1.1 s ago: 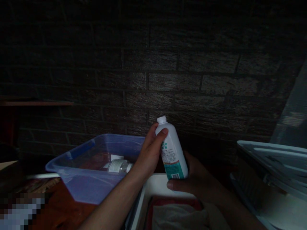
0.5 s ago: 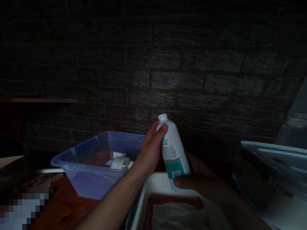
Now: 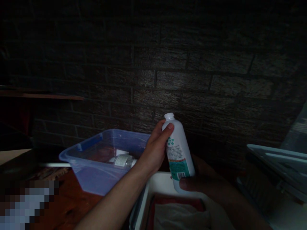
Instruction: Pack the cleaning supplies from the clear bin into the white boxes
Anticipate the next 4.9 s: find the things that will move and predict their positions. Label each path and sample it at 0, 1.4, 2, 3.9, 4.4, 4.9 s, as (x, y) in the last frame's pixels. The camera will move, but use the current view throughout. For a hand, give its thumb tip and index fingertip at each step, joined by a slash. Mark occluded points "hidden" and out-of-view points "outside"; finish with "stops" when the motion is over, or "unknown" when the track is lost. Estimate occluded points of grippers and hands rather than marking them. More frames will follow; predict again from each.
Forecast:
white disinfectant bottle with teal label: (178, 153) (175, 151) (175, 148) (176, 153) (185, 158) (174, 155)
left hand: (174, 123)/(173, 122) (172, 126)/(170, 120) (174, 127)/(171, 120) (173, 124)/(176, 123) (198, 150)/(198, 139) (161, 117)/(166, 119)
right hand: (182, 187)/(174, 151) (179, 185)/(174, 150) (174, 183)/(174, 153) (175, 193)/(173, 151) (178, 181)/(178, 153) (182, 197)/(175, 154)

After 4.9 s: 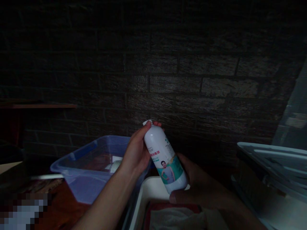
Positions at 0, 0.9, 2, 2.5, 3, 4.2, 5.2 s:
white disinfectant bottle with teal label: (166, 158) (169, 159) (177, 178) (187, 158) (182, 187) (180, 205) (179, 208)
left hand: (153, 122)/(157, 123) (153, 127)/(157, 127) (185, 149)/(176, 128) (185, 182)/(178, 141) (166, 225)/(180, 183) (163, 211)/(176, 199) (158, 216)/(171, 204)
right hand: (173, 200)/(168, 157) (184, 158)/(168, 161) (173, 185)/(169, 162) (181, 158)/(179, 151) (196, 184)/(200, 147) (190, 205)/(185, 198) (192, 214)/(188, 203)

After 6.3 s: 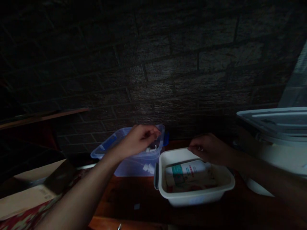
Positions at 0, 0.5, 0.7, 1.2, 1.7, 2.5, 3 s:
white spray nozzle with dip tube: (149, 168) (149, 168) (151, 156) (156, 128) (207, 104) (215, 140) (208, 143)
right hand: (190, 149)/(191, 153) (190, 149)/(190, 152) (191, 148)/(192, 152) (196, 139)/(195, 140) (222, 105)/(213, 95) (214, 136)/(210, 129) (209, 140)/(207, 137)

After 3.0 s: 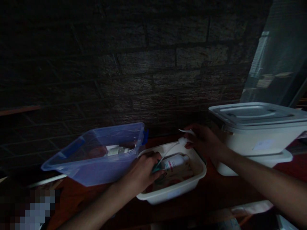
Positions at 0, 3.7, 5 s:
white spray nozzle with dip tube: (184, 139) hidden (183, 157)
left hand: (162, 170)/(162, 166) (157, 177)/(159, 176) (159, 151)/(165, 153)
right hand: (185, 136)/(184, 133) (184, 173)/(181, 173) (184, 162)/(185, 159)

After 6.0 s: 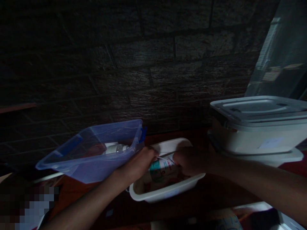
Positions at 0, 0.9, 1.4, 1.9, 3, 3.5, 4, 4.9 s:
clear pump soap bottle: (114, 149) (114, 149) (114, 149) (114, 149) (114, 149) (114, 149) (125, 143) (163, 123)
left hand: (156, 158)/(158, 165) (153, 164)/(157, 166) unknown
right hand: (182, 170)/(179, 167) (183, 170)/(177, 167) (187, 174)/(180, 172) (187, 170)/(183, 170) (166, 146)/(170, 151) (163, 148)/(167, 152) (160, 150)/(163, 154) (160, 139)/(160, 120)

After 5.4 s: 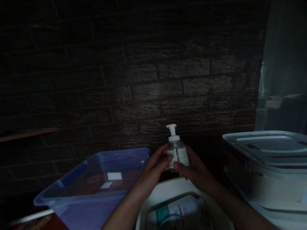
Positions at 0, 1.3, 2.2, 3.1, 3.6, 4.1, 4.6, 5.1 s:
clear pump soap bottle: (177, 155) (168, 163) (168, 166) (168, 165) (166, 164) (166, 167) (165, 168) (165, 171)
left hand: (174, 156)/(173, 146) (165, 154)/(167, 148) (168, 154)/(170, 148) (164, 152)/(166, 145) (160, 148)/(164, 145) (164, 151)/(163, 144) (166, 153)/(162, 142) (163, 150)/(162, 142)
right hand: (175, 165)/(175, 150) (167, 182)/(163, 161) (167, 185)/(163, 159) (168, 182)/(165, 158) (171, 183)/(163, 167) (168, 188)/(162, 163) (167, 191)/(160, 161) (167, 194)/(160, 162)

